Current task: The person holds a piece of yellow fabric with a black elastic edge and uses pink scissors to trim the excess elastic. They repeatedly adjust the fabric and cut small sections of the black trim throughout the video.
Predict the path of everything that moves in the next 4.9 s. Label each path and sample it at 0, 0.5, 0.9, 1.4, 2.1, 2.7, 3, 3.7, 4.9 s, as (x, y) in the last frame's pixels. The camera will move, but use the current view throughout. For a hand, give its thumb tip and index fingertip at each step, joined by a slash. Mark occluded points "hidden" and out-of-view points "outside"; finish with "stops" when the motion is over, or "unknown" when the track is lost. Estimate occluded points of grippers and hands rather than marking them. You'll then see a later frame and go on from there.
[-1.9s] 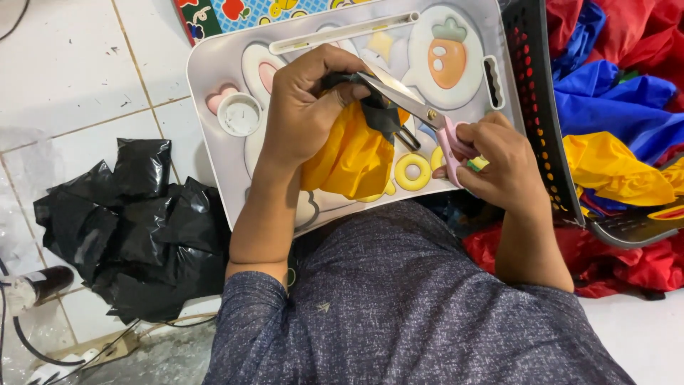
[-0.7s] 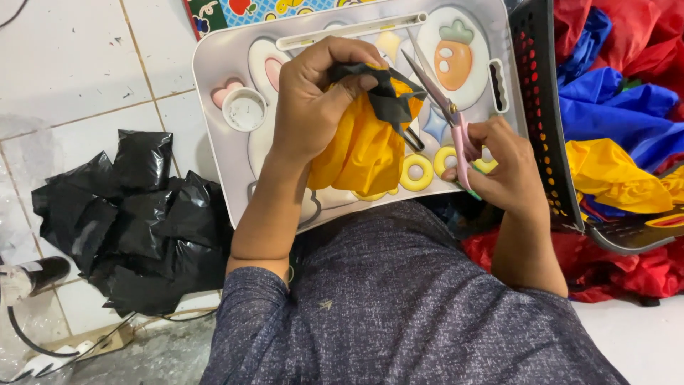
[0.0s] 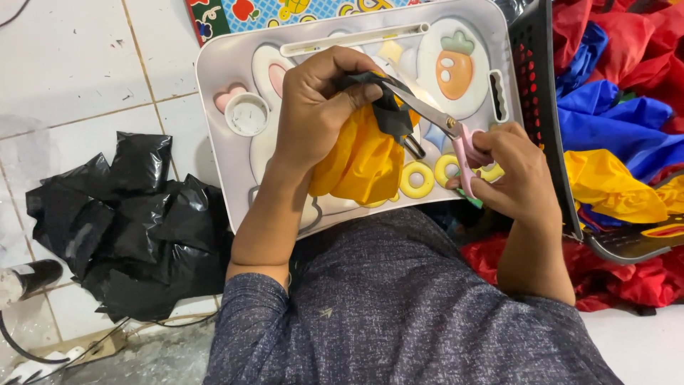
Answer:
yellow fabric with black elastic edge: (363, 147) (340, 135) (345, 131) (353, 136) (362, 144) (363, 142) (360, 144) (360, 151) (354, 152)
pink-handled scissors: (449, 123) (465, 117) (465, 67) (518, 46) (443, 124) stops
left hand: (376, 92)/(375, 73) (382, 88)/(376, 74) (393, 93)/(390, 83) (386, 93)/(389, 80) (374, 89)/(363, 79) (379, 90)/(373, 75) (380, 94)/(373, 78) (377, 98)/(373, 80) (377, 100)/(373, 84)
right hand: (451, 182)/(472, 147) (460, 147)/(490, 137) (398, 109)/(445, 84) (442, 86)/(494, 68) (432, 190)/(457, 153) (455, 181)/(465, 152) (453, 186)/(465, 148) (468, 174)/(466, 147) (457, 173)/(467, 154)

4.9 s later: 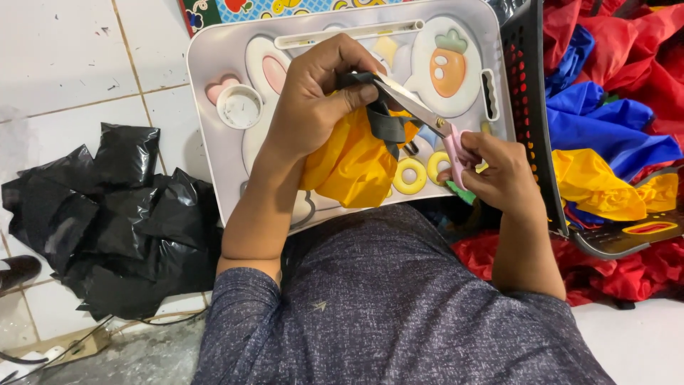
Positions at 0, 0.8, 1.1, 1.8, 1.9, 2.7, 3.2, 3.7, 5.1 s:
pink-handled scissors: (439, 123) (437, 120) (431, 118) (451, 112) (447, 116) (451, 116) (447, 121) (445, 121) (530, 89)
left hand: (378, 95)/(374, 78) (382, 100)/(379, 83) (382, 101)/(378, 83) (380, 97)/(376, 85) (380, 99)/(374, 83) (379, 102)/(378, 87) (378, 107)/(383, 91) (375, 105)/(382, 89) (378, 105)/(373, 89)
right hand: (449, 171)/(460, 152) (429, 182)/(455, 147) (425, 180)/(452, 146) (437, 178)/(460, 144) (434, 186)/(457, 140) (438, 171)/(475, 141) (474, 162)/(479, 142) (471, 163)/(473, 143) (504, 139)/(498, 122)

